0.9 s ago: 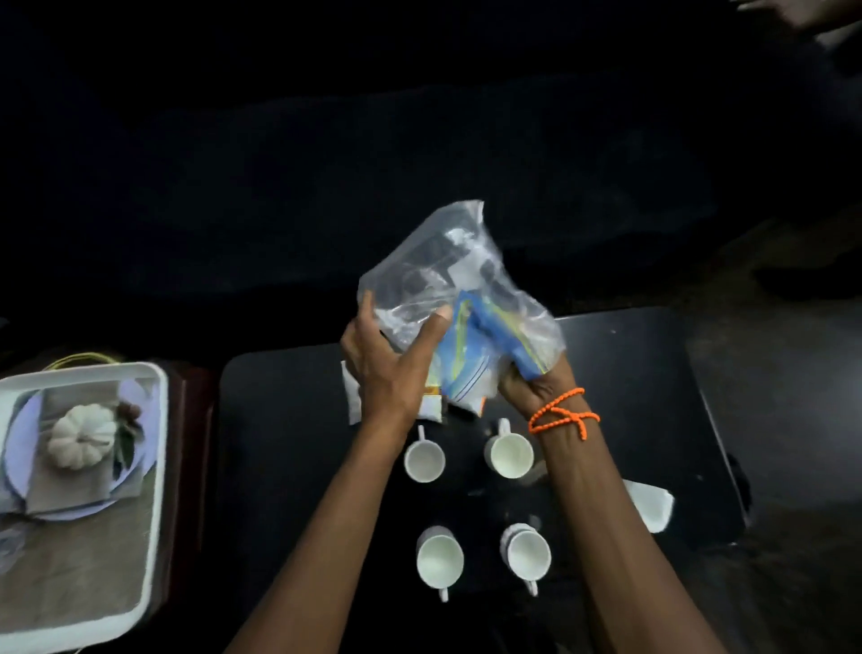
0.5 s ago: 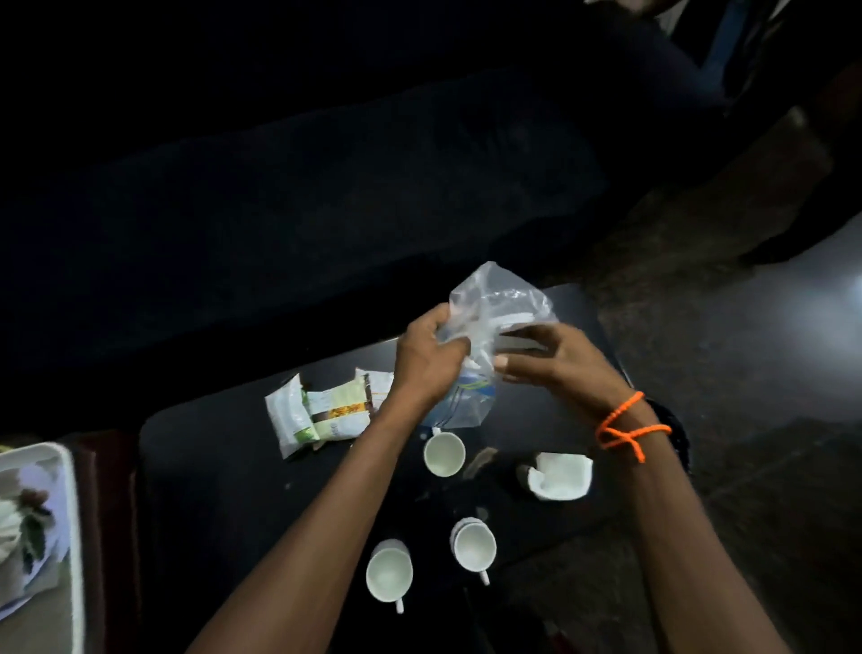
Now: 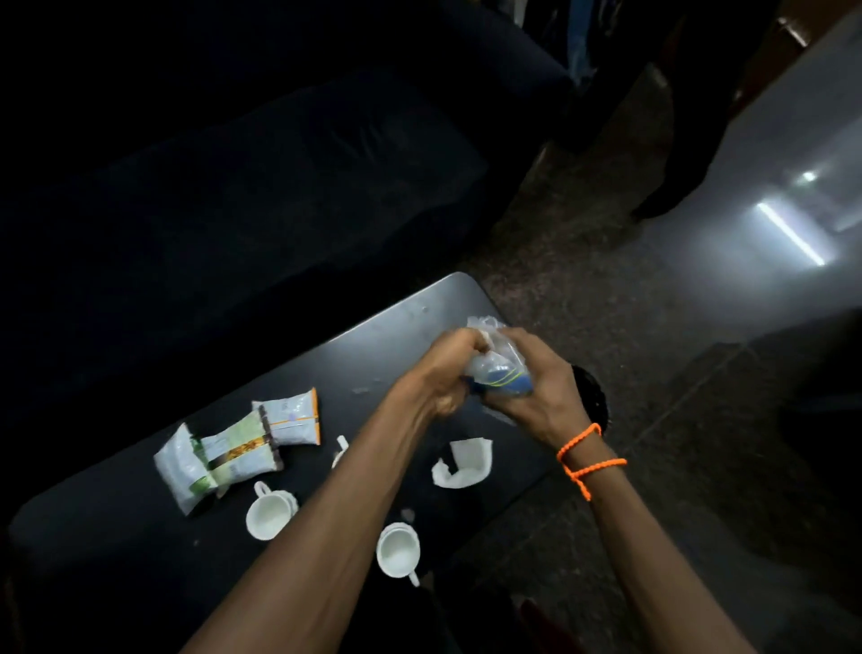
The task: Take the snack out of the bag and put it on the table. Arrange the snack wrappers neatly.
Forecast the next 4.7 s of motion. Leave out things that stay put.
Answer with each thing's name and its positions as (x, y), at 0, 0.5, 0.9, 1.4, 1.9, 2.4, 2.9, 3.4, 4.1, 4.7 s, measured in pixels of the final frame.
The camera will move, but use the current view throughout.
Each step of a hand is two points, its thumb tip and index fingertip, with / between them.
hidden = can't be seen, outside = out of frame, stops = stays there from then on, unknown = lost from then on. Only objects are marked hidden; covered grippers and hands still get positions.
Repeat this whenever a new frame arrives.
clear plastic bag with blue print: (498, 360) (683, 349) (667, 352) (593, 424) hidden hidden hidden hidden hidden hidden
orange and yellow snack packet: (290, 419) (290, 419) (290, 419) (290, 419) (290, 419) (301, 416) (300, 361) (307, 395) (338, 381) (340, 380)
left hand: (494, 355)/(509, 352) (537, 353)/(531, 339) (509, 357)/(511, 347) (495, 365)/(497, 356) (388, 378)/(390, 367) (211, 446)/(218, 432) (188, 456)/(193, 441) (260, 414)/(263, 400) (342, 387)/(327, 365) (344, 390)/(326, 363)
right hand: (480, 394)/(488, 338) (662, 377)/(691, 347) (645, 377)/(671, 352) (621, 410)/(641, 386) (457, 355)/(465, 329) (295, 434)/(306, 386) (307, 379)/(308, 356) (322, 390)/(320, 370) (350, 383)/(342, 373) (350, 389)/(342, 373)

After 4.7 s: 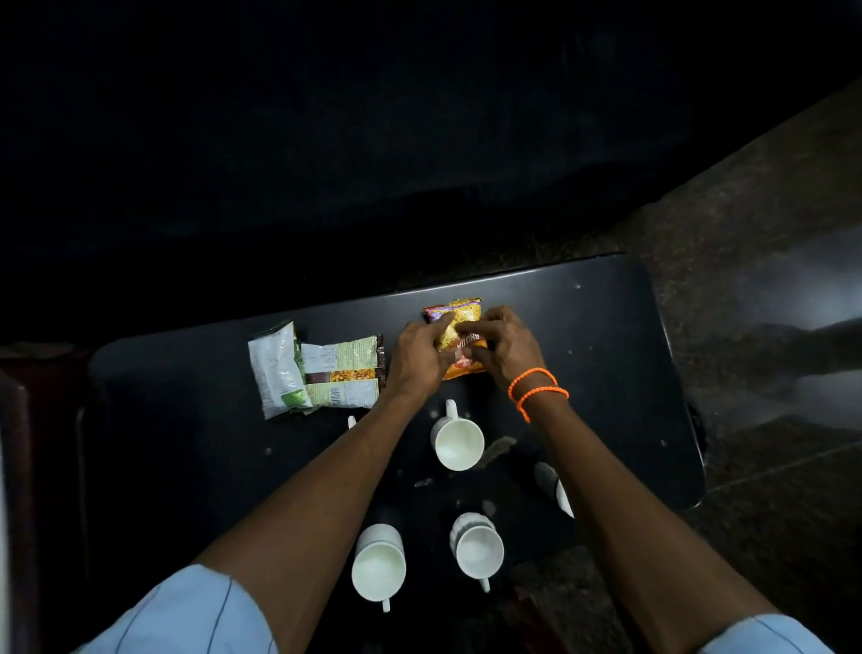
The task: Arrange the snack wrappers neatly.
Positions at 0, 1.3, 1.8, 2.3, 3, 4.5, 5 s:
brown snack packet: (341, 375) (370, 357) (369, 361) (385, 352) (385, 352) (364, 364) (365, 361)
green and white snack packet: (277, 371) (277, 371) (277, 371) (294, 362) (278, 371) (294, 382) (297, 379)
left hand: (462, 352)/(447, 312) (336, 350)/(328, 330) (352, 379)/(352, 335) (296, 363)/(264, 339) (228, 351)/(254, 368) (303, 385)/(274, 342) (312, 393)/(298, 348)
right hand: (466, 351)/(461, 329) (369, 411)/(360, 366) (383, 370)/(367, 336) (313, 365)/(328, 346) (277, 387)/(275, 369) (351, 349)/(346, 327) (359, 366)/(361, 342)

